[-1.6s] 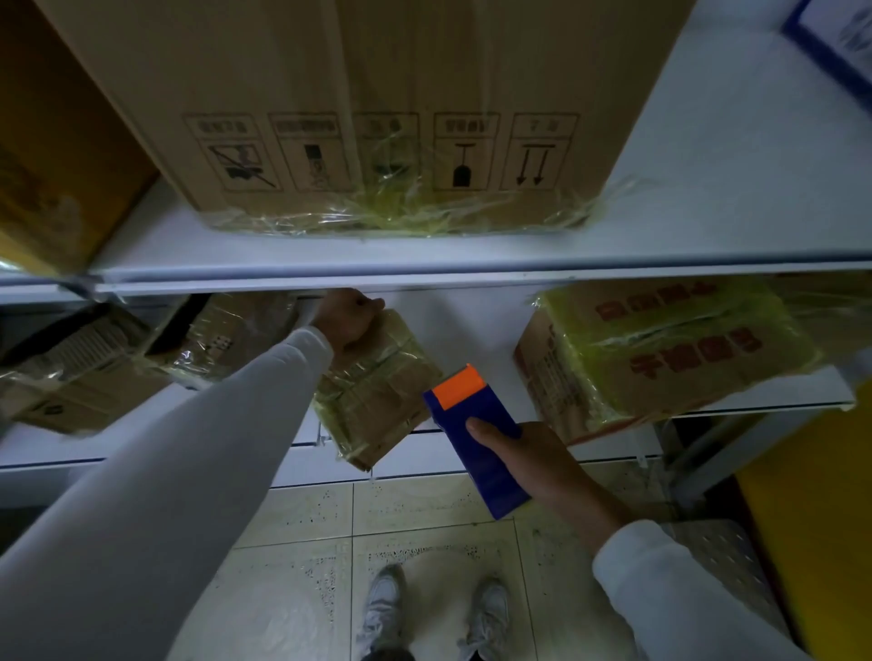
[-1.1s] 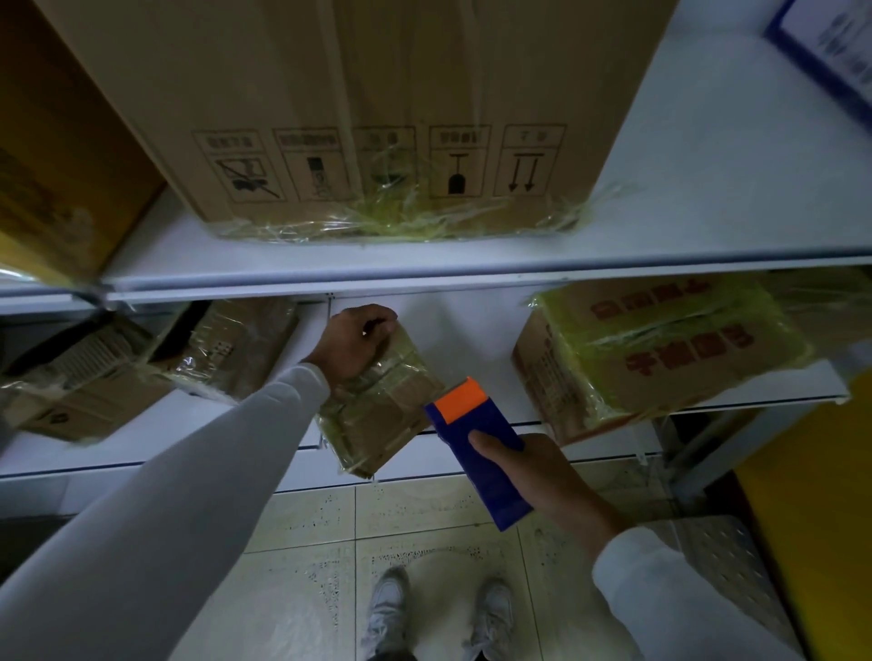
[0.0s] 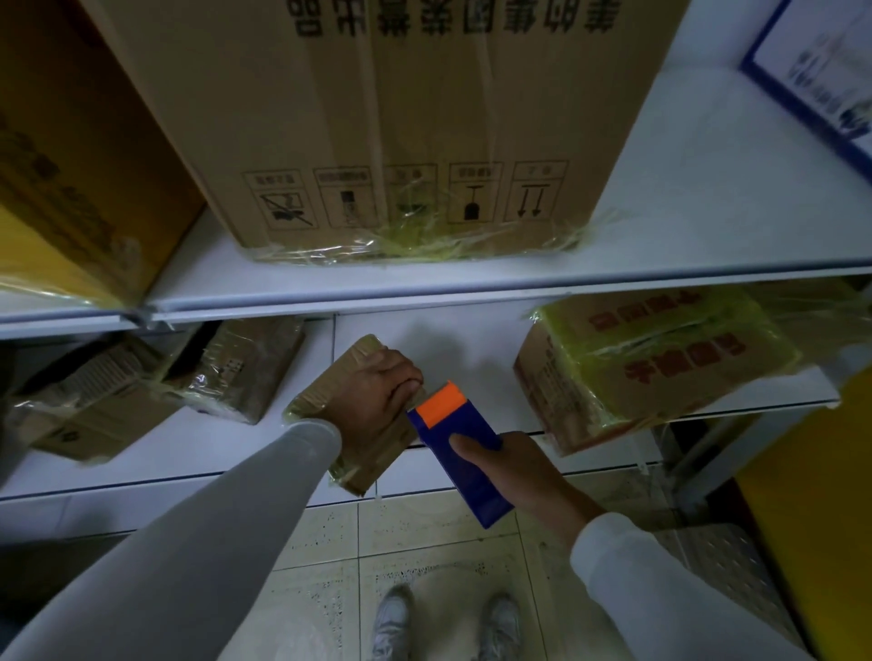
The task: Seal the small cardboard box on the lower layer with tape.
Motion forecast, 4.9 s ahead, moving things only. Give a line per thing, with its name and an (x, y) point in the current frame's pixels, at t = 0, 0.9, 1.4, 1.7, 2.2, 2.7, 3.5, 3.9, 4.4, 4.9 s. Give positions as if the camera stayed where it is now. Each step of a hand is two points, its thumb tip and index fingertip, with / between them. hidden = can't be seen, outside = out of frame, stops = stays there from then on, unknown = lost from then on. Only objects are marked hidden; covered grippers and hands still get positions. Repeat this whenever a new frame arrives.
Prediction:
blue and orange tape dispenser: (462, 450) (469, 484) (505, 480) (529, 478) (536, 471) (430, 448) (276, 411) (302, 396) (302, 424) (280, 476)
small cardboard box with yellowish tape: (354, 412) (353, 404) (383, 385) (394, 378) (419, 374) stops
oblong cardboard box with white label: (234, 365) (234, 365) (234, 365) (234, 365) (234, 365) (234, 365) (234, 365) (233, 362) (244, 367) (221, 421)
left hand: (414, 378)/(418, 381) (431, 398)/(415, 392) (444, 389)/(443, 386) (455, 416)/(452, 362) (422, 387)/(429, 339) (299, 434)/(280, 385) (128, 439)/(119, 403) (195, 384)/(162, 353) (224, 391)/(185, 336) (173, 448)/(194, 373)
right hand: (450, 436)/(472, 469) (453, 464)/(487, 491) (494, 465)/(526, 505) (519, 462)/(536, 497) (521, 456)/(537, 486) (413, 437)/(442, 468) (245, 399)/(287, 419) (276, 382)/(309, 402) (284, 410)/(305, 430) (270, 455)/(294, 499)

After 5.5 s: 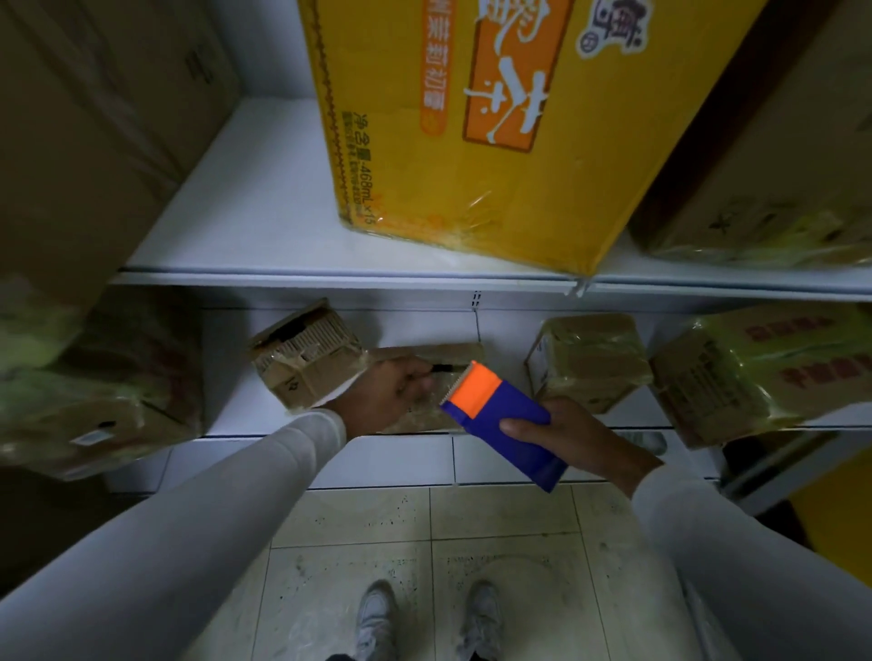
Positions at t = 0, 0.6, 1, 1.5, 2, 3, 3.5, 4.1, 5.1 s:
blue and orange tape dispenser: (504, 424) (501, 441) (495, 430) (548, 401) (517, 346) (502, 369) (500, 375) (487, 421) (506, 439)
oblong cardboard box with white label: (420, 387) (420, 387) (420, 387) (420, 387) (420, 387) (420, 387) (423, 375) (391, 387) (391, 400)
left hand: (426, 379)/(432, 373) (449, 407)/(460, 415) (432, 397)/(443, 406) (356, 373)/(361, 382) (340, 357)/(348, 363) (353, 377)/(359, 380) (385, 359)/(386, 371) (399, 371)/(402, 352) (462, 407)/(428, 350)
right hand: (501, 423)/(510, 438) (499, 449)/(506, 453) (493, 434)/(500, 442) (540, 404)/(558, 409) (505, 350)/(516, 355) (484, 368)/(507, 374) (486, 374)/(498, 380) (475, 420)/(503, 436) (485, 433)/(521, 440)

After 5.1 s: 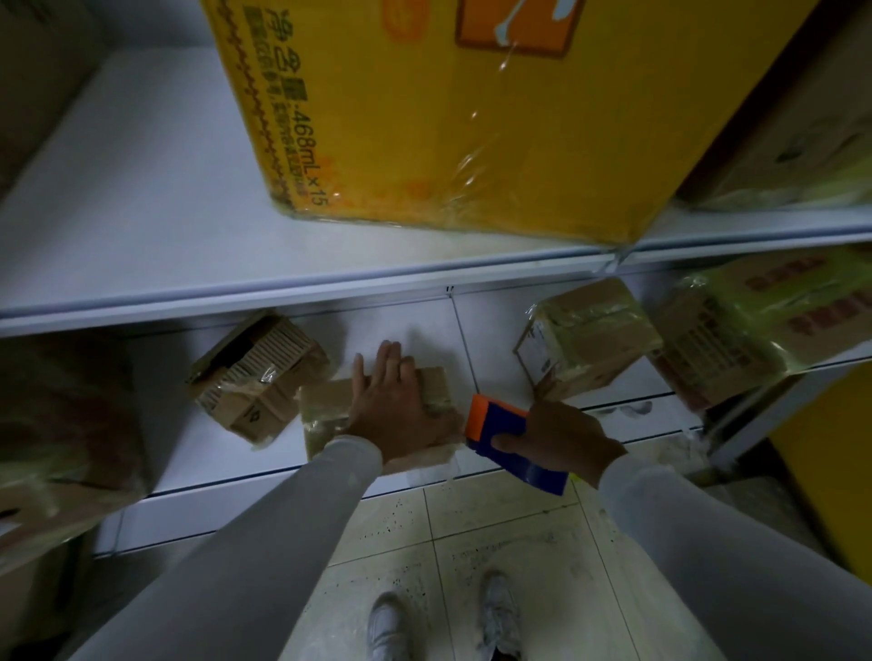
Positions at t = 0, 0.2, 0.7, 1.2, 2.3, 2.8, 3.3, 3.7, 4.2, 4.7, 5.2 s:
blue and orange tape dispenser: (515, 442) (520, 443) (533, 431) (531, 425) (521, 459) (517, 463) (559, 478) (551, 476) (527, 470) (518, 468) (498, 445)
oblong cardboard box with white label: (377, 420) (378, 433) (376, 421) (387, 418) (394, 417) (394, 417) (394, 417) (394, 417) (394, 417) (403, 429) (395, 431)
left hand: (462, 414)/(410, 352) (471, 412)/(424, 362) (463, 378)/(425, 344) (426, 397)/(394, 358) (474, 401)/(487, 406) (464, 421)/(480, 420) (420, 344)/(428, 342) (414, 314)/(427, 318) (439, 332)/(426, 343) (427, 344)/(430, 353) (458, 379)/(453, 380)
right hand: (490, 438)/(531, 440) (500, 437)/(543, 448) (522, 425)/(559, 448) (523, 421)/(548, 446) (525, 469)/(542, 481) (523, 475)/(529, 481) (564, 480)/(566, 496) (553, 469)/(558, 498) (520, 457)/(533, 489) (509, 454)/(525, 487) (489, 433)/(517, 464)

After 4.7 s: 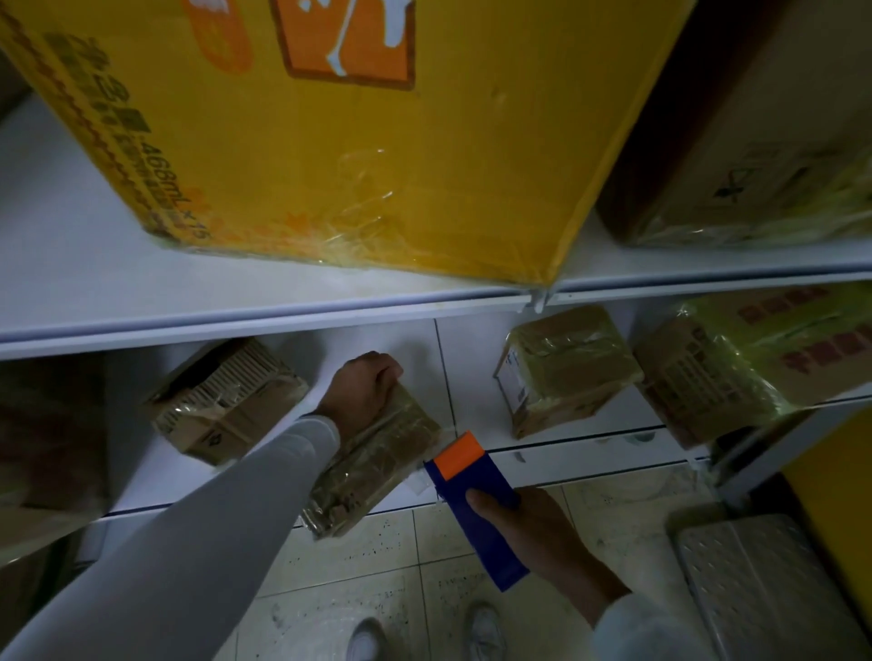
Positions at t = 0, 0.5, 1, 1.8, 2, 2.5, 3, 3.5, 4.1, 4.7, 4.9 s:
blue and orange tape dispenser: (478, 507) (458, 480) (476, 486) (478, 491) (481, 491) (503, 481) (493, 463) (489, 489) (472, 490) (500, 494) (489, 496)
oblong cardboard box with white label: (365, 457) (352, 460) (319, 448) (320, 442) (321, 444) (364, 422) (360, 437) stops
left hand: (392, 369)/(396, 378) (418, 409)/(415, 408) (408, 405)/(407, 405) (408, 415)/(402, 396) (418, 411)/(413, 392) (314, 380)/(288, 381) (309, 435)/(281, 435) (433, 417)/(432, 426) (433, 421)/(443, 431) (377, 334)/(384, 339) (372, 338)/(383, 337)
right hand: (468, 492)/(486, 527) (449, 467)/(478, 502) (465, 474)/(492, 507) (463, 472)/(497, 504) (469, 473)/(500, 509) (493, 465)/(522, 505) (481, 450)/(495, 476) (480, 479)/(516, 514) (472, 489)/(485, 513) (491, 479)/(504, 517) (483, 483)/(496, 516)

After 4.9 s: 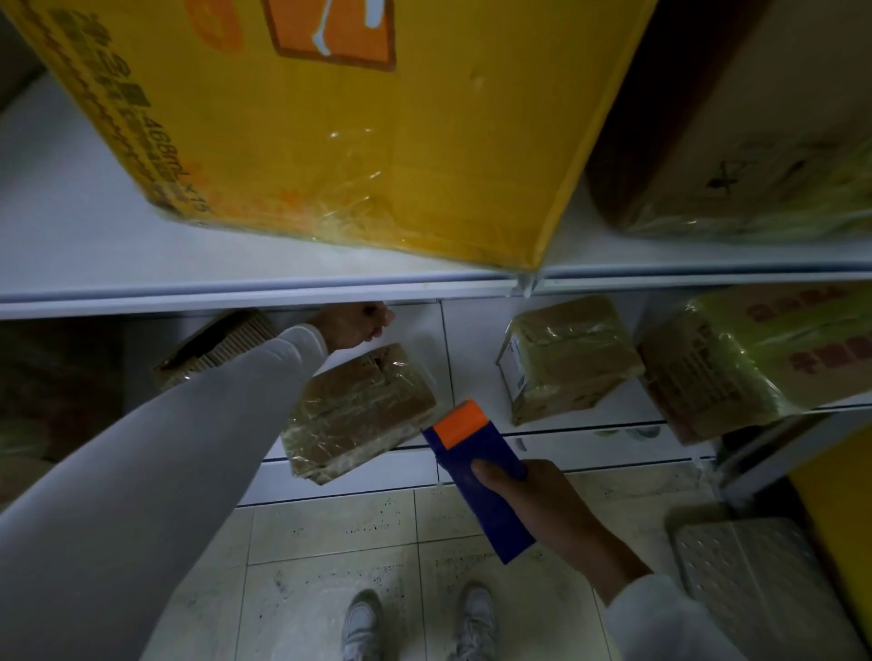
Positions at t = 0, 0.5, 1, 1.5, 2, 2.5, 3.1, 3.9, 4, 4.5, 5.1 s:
blue and orange tape dispenser: (480, 477) (472, 477) (467, 479) (460, 466) (461, 473) (467, 484) (467, 471) (470, 479) (450, 482) (330, 521) (344, 529)
oblong cardboard box with white label: (358, 412) (368, 418) (367, 429) (345, 415) (331, 415) (326, 413) (338, 426) (385, 377) (366, 387) stops
small cardboard box with torn corrugated top: (215, 349) (215, 349) (215, 349) (215, 349) (215, 349) (215, 349) (215, 349) (215, 349) (215, 349) (219, 372) (228, 418)
left hand: (375, 319)/(385, 318) (398, 336)/(373, 315) (397, 352)/(403, 353) (434, 399)/(437, 395) (419, 389)/(414, 395) (418, 397)/(408, 392) (361, 458)/(333, 382) (389, 394)/(368, 323) (347, 390)/(320, 323) (211, 424)/(195, 362) (162, 444)/(181, 391)
right hand: (474, 464)/(486, 496) (464, 460)/(474, 492) (457, 465)/(470, 503) (450, 451)/(472, 488) (442, 447)/(460, 475) (453, 462)/(484, 497) (455, 459)/(488, 492) (456, 464)/(493, 499) (435, 468)/(470, 506) (317, 502)/(351, 549) (329, 515)/(360, 551)

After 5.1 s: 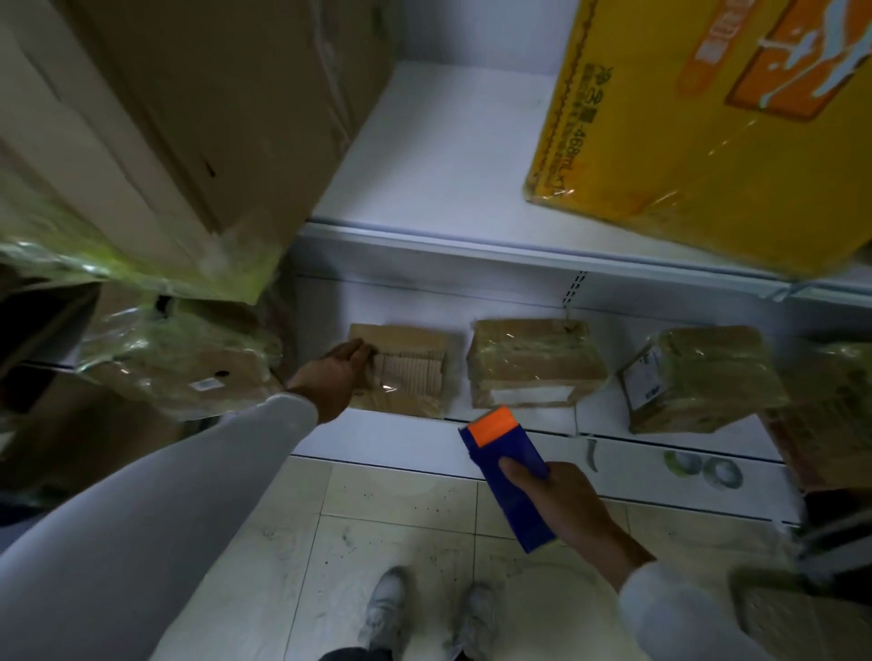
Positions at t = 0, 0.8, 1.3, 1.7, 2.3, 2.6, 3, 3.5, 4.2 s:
blue and orange tape dispenser: (511, 476) (452, 454) (450, 471) (464, 456) (513, 366) (492, 342) (477, 342) (471, 353) (467, 367)
left hand: (350, 378)/(368, 339) (366, 385)/(376, 381) (409, 408)/(419, 414) (402, 404)/(408, 418) (357, 332)/(356, 341) (344, 326)/(343, 336) (340, 332)/(337, 342) (354, 345)/(319, 322) (379, 356)/(380, 334)
right hand: (502, 461)/(520, 498) (442, 447)/(460, 478) (442, 472)/(461, 493) (458, 458)/(471, 473) (498, 370)/(514, 380) (469, 338)/(491, 350) (453, 335)/(479, 347) (444, 349)/(481, 353) (438, 363)/(466, 368)

